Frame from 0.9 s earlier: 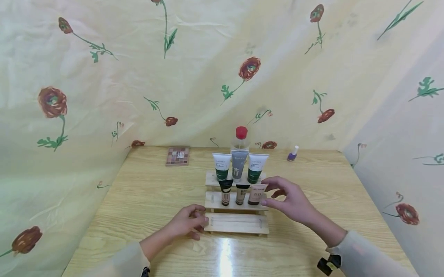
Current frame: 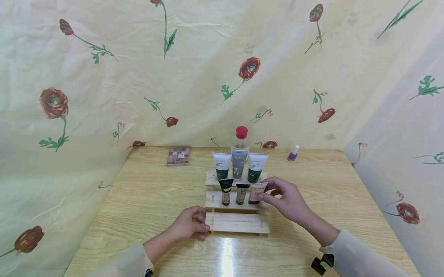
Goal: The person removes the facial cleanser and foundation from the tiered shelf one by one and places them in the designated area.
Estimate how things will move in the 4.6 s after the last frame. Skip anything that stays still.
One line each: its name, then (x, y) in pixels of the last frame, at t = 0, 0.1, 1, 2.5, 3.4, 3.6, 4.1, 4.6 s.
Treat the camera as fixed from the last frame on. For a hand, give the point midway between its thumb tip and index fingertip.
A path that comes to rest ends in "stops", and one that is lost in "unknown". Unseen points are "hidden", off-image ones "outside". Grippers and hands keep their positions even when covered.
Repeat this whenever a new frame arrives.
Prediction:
pink BB cream tube with black cap: (257, 193) (256, 193) (286, 183) (285, 188) hidden hidden (284, 189) (284, 189)
right hand: (267, 191) (268, 190) (296, 176) (294, 179) (265, 187) (256, 190) (248, 193) (249, 193)

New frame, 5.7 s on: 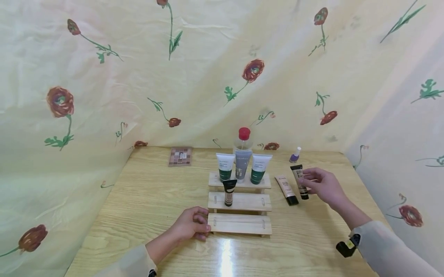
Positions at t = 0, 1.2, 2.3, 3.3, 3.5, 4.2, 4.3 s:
small tan foundation tube: (300, 182) (301, 188) (304, 191) stops
black and beige foundation tube: (229, 193) (229, 193) (229, 193) (229, 193) (229, 193) (243, 192) (252, 192)
right hand: (308, 176) (306, 182) (289, 180) (238, 192) (237, 193) (251, 191) (259, 190)

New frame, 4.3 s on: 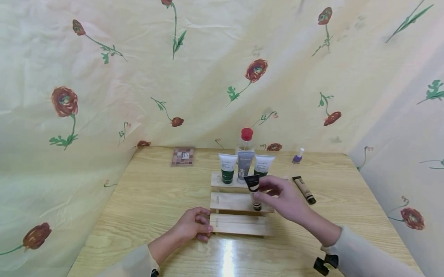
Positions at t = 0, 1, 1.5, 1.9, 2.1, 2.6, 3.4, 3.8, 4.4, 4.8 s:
black and beige foundation tube: (255, 192) (324, 185) (321, 189) (319, 190) (320, 190) (321, 186) stops
white and green cleanser tube: (262, 166) (262, 166) (262, 166) (262, 166) (262, 166) (262, 166) (262, 166) (262, 169) (268, 168) (290, 184)
right hand: (262, 191) (330, 178) (325, 181) (324, 182) (325, 182) (315, 168) (277, 171) (274, 171) (278, 168) (300, 180)

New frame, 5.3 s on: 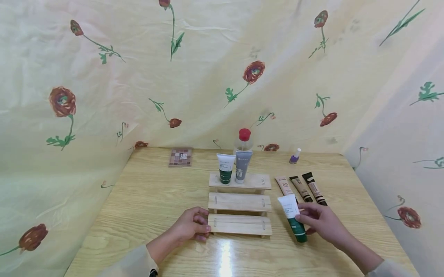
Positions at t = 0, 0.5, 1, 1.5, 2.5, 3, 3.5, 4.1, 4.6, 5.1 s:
white and green cleanser tube: (293, 218) (292, 228) stops
grey cleanser tube: (242, 166) (242, 166) (242, 166) (242, 166) (242, 166) (242, 166) (243, 166) (287, 168) (313, 196) (314, 222)
right hand: (302, 212) (301, 222) (301, 223) (304, 217) (258, 166) (251, 167) (252, 166) (295, 167) (322, 192) (322, 217)

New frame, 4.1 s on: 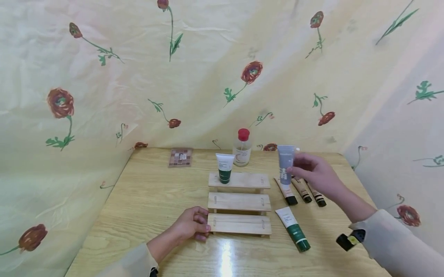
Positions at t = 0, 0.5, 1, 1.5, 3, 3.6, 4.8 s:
grey cleanser tube: (286, 167) (312, 195) (313, 221) (314, 230) (315, 238) stops
white and green cleanser tube: (225, 168) (225, 168) (225, 168) (225, 168) (225, 168) (225, 168) (260, 163)
right hand: (294, 166) (321, 191) (321, 216) (321, 223) (254, 169) (236, 170) (271, 161)

